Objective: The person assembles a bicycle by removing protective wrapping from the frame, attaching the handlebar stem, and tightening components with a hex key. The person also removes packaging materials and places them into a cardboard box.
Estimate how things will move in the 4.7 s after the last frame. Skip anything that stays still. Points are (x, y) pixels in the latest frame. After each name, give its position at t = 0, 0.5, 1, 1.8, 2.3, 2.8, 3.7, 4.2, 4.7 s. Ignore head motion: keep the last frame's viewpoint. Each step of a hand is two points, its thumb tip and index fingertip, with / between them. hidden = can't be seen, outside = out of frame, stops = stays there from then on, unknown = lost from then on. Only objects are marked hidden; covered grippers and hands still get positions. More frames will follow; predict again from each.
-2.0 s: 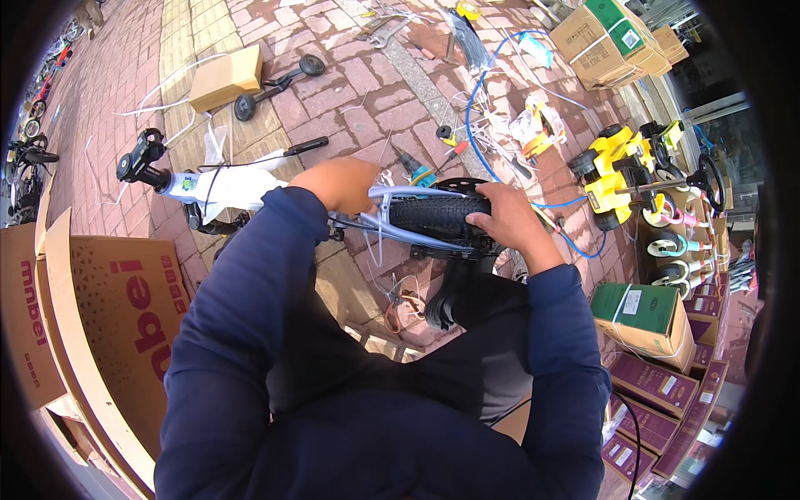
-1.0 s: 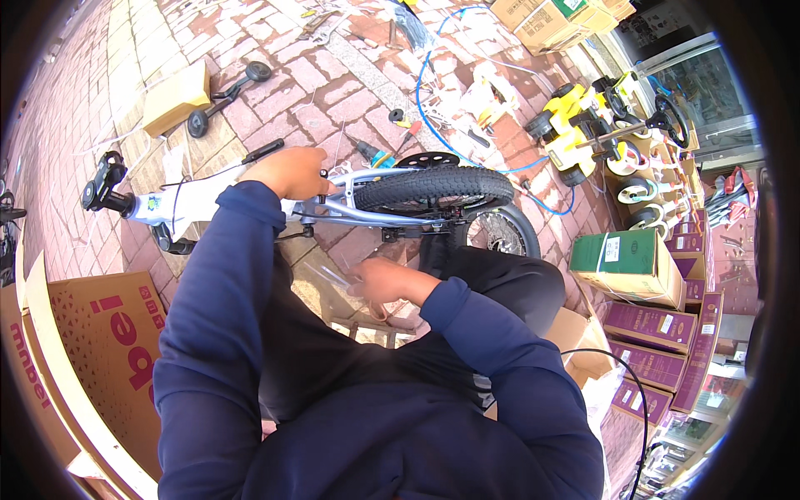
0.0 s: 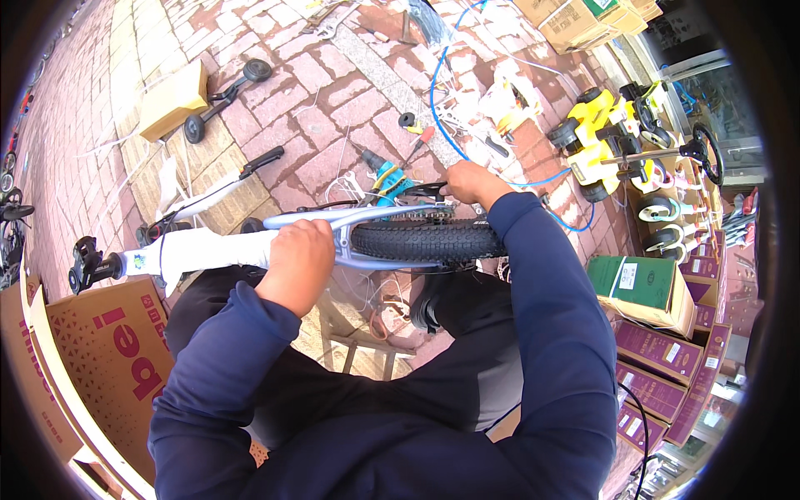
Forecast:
light blue children's bicycle frame with rear wheel: (300, 240) (299, 245) (307, 251) (290, 237) (288, 238) (298, 229) (296, 214) (304, 200) (296, 197)
black perforated plastic disc: (428, 189) (460, 141) (416, 177) (94, 459) hidden hidden hidden hidden hidden
left hand: (311, 240)/(307, 238) (312, 239)/(310, 234) (377, 216)/(366, 198) (88, 467)/(86, 469) (91, 363)/(76, 339) (312, 232)/(315, 210) (277, 204)/(278, 197) (282, 183)/(285, 175) (283, 181)/(286, 170)
right hand: (441, 192)/(450, 187) (472, 138)/(472, 149) (465, 163)/(446, 166) (469, 215)/(468, 196) (488, 230)/(492, 189) (510, 241)/(515, 205) (527, 152)/(532, 150) (525, 154)/(530, 152) (508, 155)/(513, 148)

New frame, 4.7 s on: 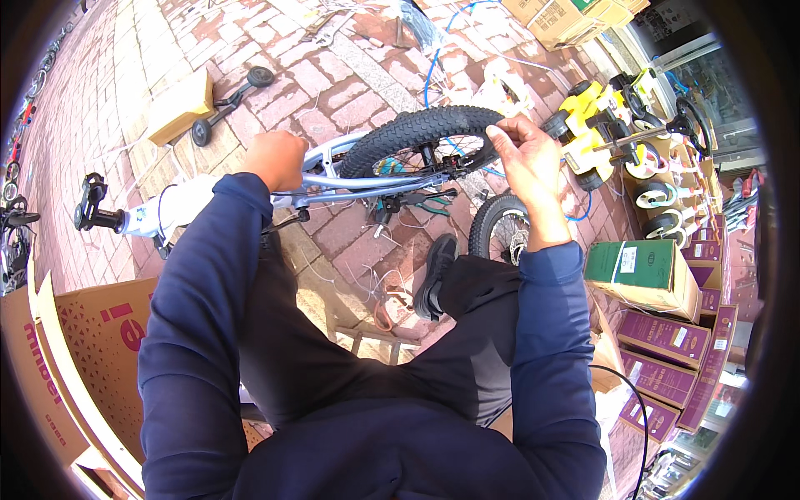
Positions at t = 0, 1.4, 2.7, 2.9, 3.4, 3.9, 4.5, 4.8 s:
light blue children's bicycle frame with rear wheel: (300, 181) (252, 151) (347, 70) (364, 92) (342, 96) (309, 107) (336, 96) (341, 97)
left hand: (288, 168)/(291, 160) (77, 221)/(85, 220) (283, 53)/(284, 69) (330, 107)/(331, 126) (290, 147)/(296, 156) (313, 159)/(310, 165) (385, 133)/(389, 142) (383, 132)/(382, 135)
right hand: (491, 131)/(496, 127) (346, 104)/(342, 112) (425, 210)/(429, 191) (424, 224)/(428, 202) (408, 240)/(410, 219) (374, 250)/(374, 229) (388, 252)/(390, 226) (415, 250)/(417, 236)

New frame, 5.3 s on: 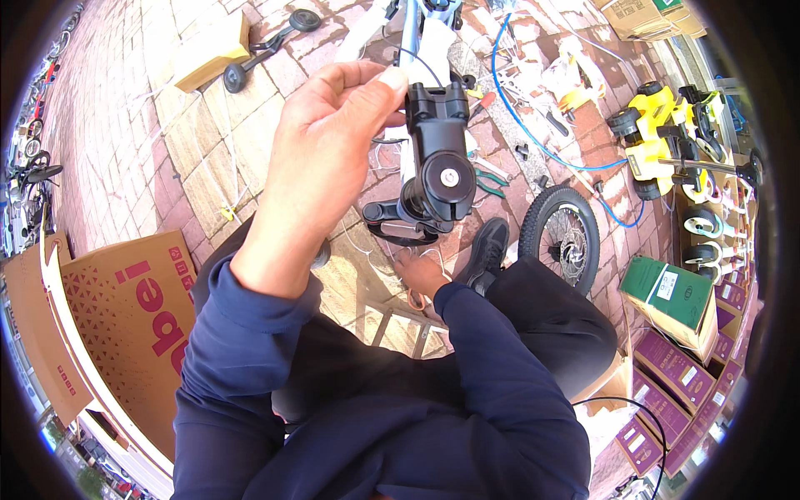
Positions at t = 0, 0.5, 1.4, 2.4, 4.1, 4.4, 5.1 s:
light blue children's bicycle frame with rear wheel: (431, 40) (442, 39) (425, 4) (390, 16) (417, 58) (417, 58) (426, 49)
bunch of white zip ties: (394, 260) (430, 263) (396, 146) (406, 150) (85, 410) hidden hidden
left hand: (395, 77)/(386, 73) (379, 65)/(374, 67) (389, 88)/(445, 131) (422, 152)/(444, 164) (86, 410)/(88, 410) (102, 401)/(103, 401) (389, 206)/(388, 191)
right hand: (405, 272)/(402, 265) (450, 264)/(451, 262) (422, 151)/(425, 145) (430, 153)/(432, 152) (475, 259)/(457, 237) (554, 195)/(538, 169) (375, 113)/(458, 80)

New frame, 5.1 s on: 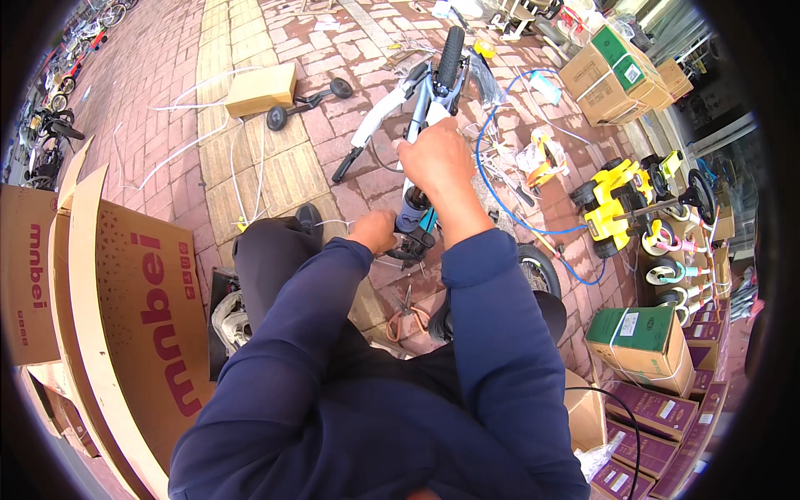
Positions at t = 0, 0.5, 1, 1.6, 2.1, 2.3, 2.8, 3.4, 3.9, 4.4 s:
light blue children's bicycle frame with rear wheel: (434, 115) (430, 114) (434, 117) (447, 118) (453, 115) (454, 106) (438, 108) (435, 109) (451, 116) (457, 132)
left hand: (388, 231)/(388, 222) (393, 225)/(396, 220) (394, 174)/(387, 158) (439, 136)/(437, 157) (435, 132)/(434, 151) (441, 139)/(436, 155) (445, 146)/(435, 156) (451, 148)/(437, 161) (434, 132)/(420, 150) (413, 114)/(409, 127)
right hand: (403, 142)/(449, 133) (422, 151)/(448, 133) (482, 185)/(485, 181) (483, 220)/(483, 216) (485, 231)/(487, 228) (478, 238)/(482, 236) (462, 248)/(465, 239) (455, 253)/(460, 244) (449, 255)/(454, 248) (418, 311)/(417, 303)

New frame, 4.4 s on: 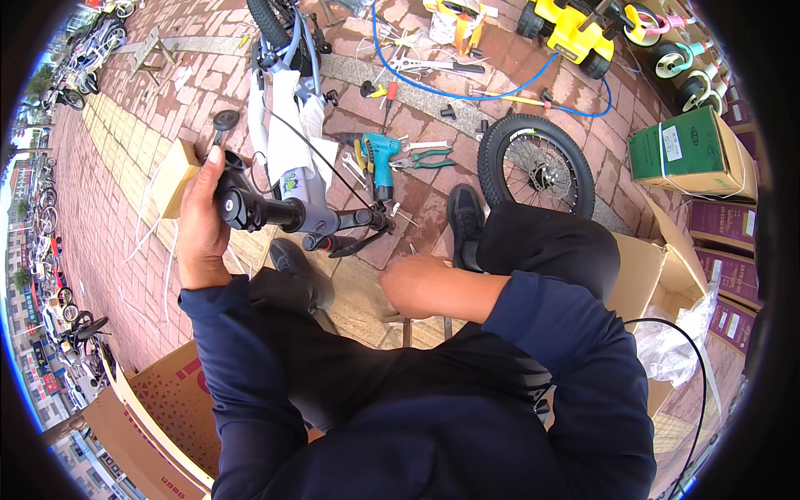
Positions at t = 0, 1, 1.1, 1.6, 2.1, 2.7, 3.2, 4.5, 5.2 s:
light blue children's bicycle frame with rear wheel: (294, 97) (267, 101) (263, 101) (263, 82) (263, 59) (256, 39) (271, 45) (243, 94) (225, 119)
silver hex key: hidden hidden hidden hidden hidden hidden (416, 79) (349, 96) (328, 235)
left hand: (210, 153)/(232, 155) (237, 151)/(250, 156) (243, 156)/(252, 149) (241, 169)/(250, 160) (176, 137)/(260, 149) (193, 183)/(265, 149) (208, 160)/(273, 136) (209, 141)/(257, 136) (240, 165)/(268, 163)
right hand: (402, 302)/(400, 290) (429, 277)/(429, 273) (430, 262)/(433, 258) (414, 224)/(415, 220) (413, 212)/(415, 213) (418, 121)/(422, 119) (420, 80)/(422, 79) (348, 95)/(351, 89) (290, 188)/(307, 211)

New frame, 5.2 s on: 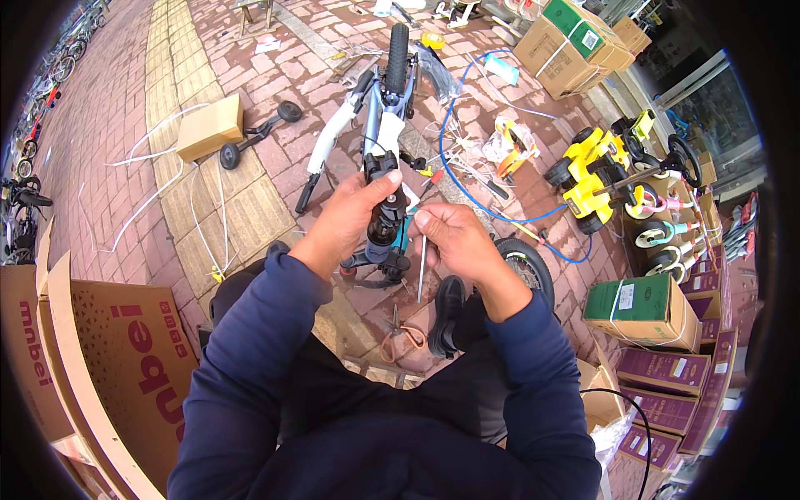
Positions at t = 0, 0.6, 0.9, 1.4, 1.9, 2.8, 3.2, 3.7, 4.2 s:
silver hex key: (422, 260) (424, 224) (423, 217) (414, 214) (448, 210) (394, 289) (379, 265) (374, 229) (374, 229)
left hand: (395, 173)/(400, 184) (401, 176)/(399, 183) (399, 176)/(396, 183) (398, 179)/(396, 174) (401, 177)/(397, 178) (386, 246)/(384, 256) (373, 239)/(370, 241) (363, 235)/(361, 227) (367, 235)/(362, 236)
right hand: (417, 214)/(411, 236) (412, 240)/(425, 244) (403, 242)/(410, 235) (408, 193)/(402, 182) (470, 191)/(446, 186) (391, 287)/(393, 275) (390, 261)/(394, 252) (398, 240)/(401, 207) (394, 242)/(399, 208)

